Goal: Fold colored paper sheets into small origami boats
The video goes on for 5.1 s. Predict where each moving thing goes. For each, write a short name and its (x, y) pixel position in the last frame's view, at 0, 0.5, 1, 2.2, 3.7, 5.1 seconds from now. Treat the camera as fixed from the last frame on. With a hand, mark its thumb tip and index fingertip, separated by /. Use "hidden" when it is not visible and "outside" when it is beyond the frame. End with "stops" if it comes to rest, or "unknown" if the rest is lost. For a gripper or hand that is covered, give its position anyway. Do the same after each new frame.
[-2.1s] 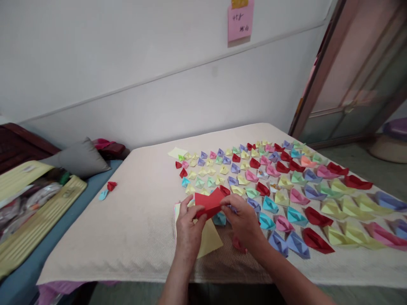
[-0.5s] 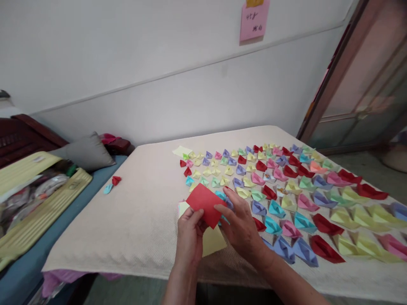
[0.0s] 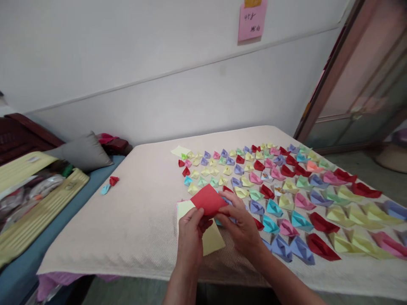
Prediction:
red origami paper: (209, 201) (213, 201) (212, 202) (214, 204) stops
left hand: (204, 208)/(207, 208) (212, 210)/(213, 208) (214, 215)/(212, 208) (204, 212)/(209, 209) (215, 219)/(215, 217) (216, 217)/(213, 210)
right hand: (219, 213)/(217, 217) (224, 211)/(229, 219) (223, 212)/(227, 216) (223, 214)/(217, 212) (220, 212)/(229, 213) (224, 211)/(220, 198)

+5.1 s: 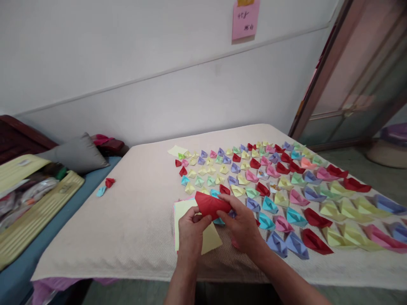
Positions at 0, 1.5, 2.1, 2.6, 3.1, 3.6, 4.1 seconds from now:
red origami paper: (212, 205) (207, 204) (212, 208) (209, 213) (212, 209) (211, 210) (209, 211)
left hand: (213, 216)/(209, 209) (209, 213)/(207, 208) (213, 216)/(211, 207) (206, 211)/(206, 207) (201, 213)/(206, 210) (208, 214)/(205, 211) (202, 212)/(204, 210)
right hand: (220, 210)/(217, 197) (219, 208)/(224, 203) (217, 210)/(214, 205) (218, 213)/(214, 210) (224, 210)/(219, 211) (221, 209)/(219, 208) (222, 209)/(221, 211)

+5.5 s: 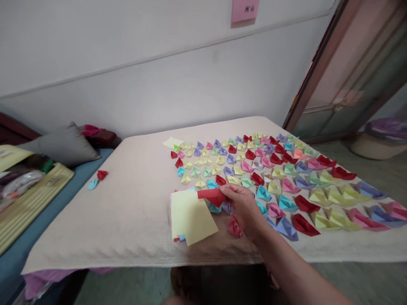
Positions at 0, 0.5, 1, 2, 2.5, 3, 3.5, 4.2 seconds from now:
red origami paper: (212, 197) (209, 197) (211, 193) (206, 198) (207, 201) (210, 202) (213, 200) (206, 202)
right hand: (220, 188)/(221, 194) (216, 188)/(217, 194) (220, 184)/(219, 189) (217, 200)/(214, 199) (215, 203)/(213, 204) (216, 200)/(216, 206) (217, 199)/(219, 198) (208, 205)/(210, 213)

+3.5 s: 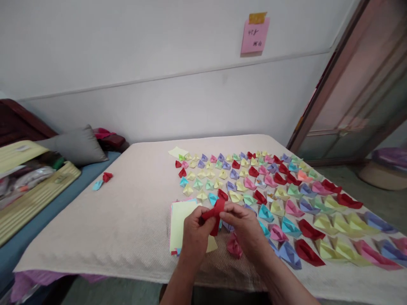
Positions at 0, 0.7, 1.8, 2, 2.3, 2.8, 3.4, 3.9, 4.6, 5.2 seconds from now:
red origami paper: (216, 213) (209, 215) (209, 215) (208, 215) (209, 214) (208, 219) (211, 229) (213, 225) stops
left hand: (215, 216)/(215, 219) (204, 216)/(205, 206) (204, 214)/(209, 215) (208, 216)/(210, 215) (206, 215)/(210, 216) (207, 213)/(210, 216) (205, 213)/(207, 214) (205, 212)/(210, 218) (203, 210)/(205, 209) (207, 213)/(204, 209)
right hand: (220, 213)/(221, 213) (210, 218)/(212, 227) (210, 219)/(209, 225) (211, 219)/(207, 221) (211, 221)/(207, 222) (210, 220)/(209, 229) (207, 220)/(206, 225) (210, 217)/(211, 223) (215, 212)/(218, 220) (216, 212)/(218, 221)

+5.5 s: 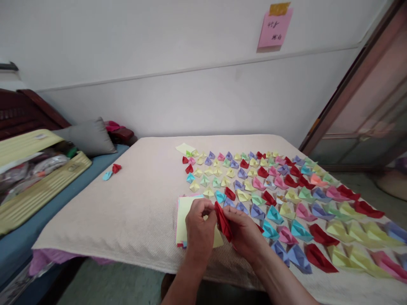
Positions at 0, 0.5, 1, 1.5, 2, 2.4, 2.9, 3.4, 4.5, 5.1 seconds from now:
red origami paper: (223, 221) (221, 221) (221, 223) (221, 223) (221, 224) (222, 222) (214, 216) (210, 214) (225, 220) (223, 221)
left hand: (213, 210)/(215, 209) (208, 204)/(212, 206) (210, 204)/(213, 215) (209, 205)/(211, 216) (210, 206)/(214, 217) (213, 209)/(215, 219) (206, 204)/(207, 211) (202, 202)/(203, 207) (226, 218)/(228, 227) (217, 208)/(219, 214)
right hand: (224, 209)/(226, 218) (223, 209)/(225, 218) (221, 212)/(224, 219) (220, 213)/(223, 220) (220, 212)/(222, 218) (221, 210)/(224, 217) (218, 216)/(222, 222) (223, 221)/(224, 219) (232, 212)/(233, 215) (224, 214)/(226, 216)

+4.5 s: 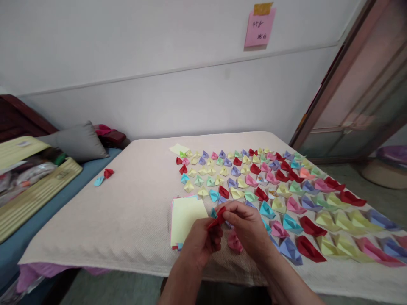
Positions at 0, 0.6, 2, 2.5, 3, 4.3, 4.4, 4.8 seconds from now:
red origami paper: (217, 219) (215, 221) (214, 219) (211, 217) (211, 218) (211, 226) (212, 229) (212, 225)
left hand: (218, 218)/(220, 226) (209, 208)/(210, 214) (205, 210)/(209, 211) (206, 208)/(205, 208) (208, 211)/(208, 209) (204, 207)/(207, 212) stops
right hand: (223, 212)/(224, 214) (215, 214)/(217, 216) (214, 213)/(213, 218) (214, 215)/(210, 219) (213, 214)/(210, 220) (212, 218)/(209, 221) (212, 219)/(209, 224) (213, 215)/(211, 221)

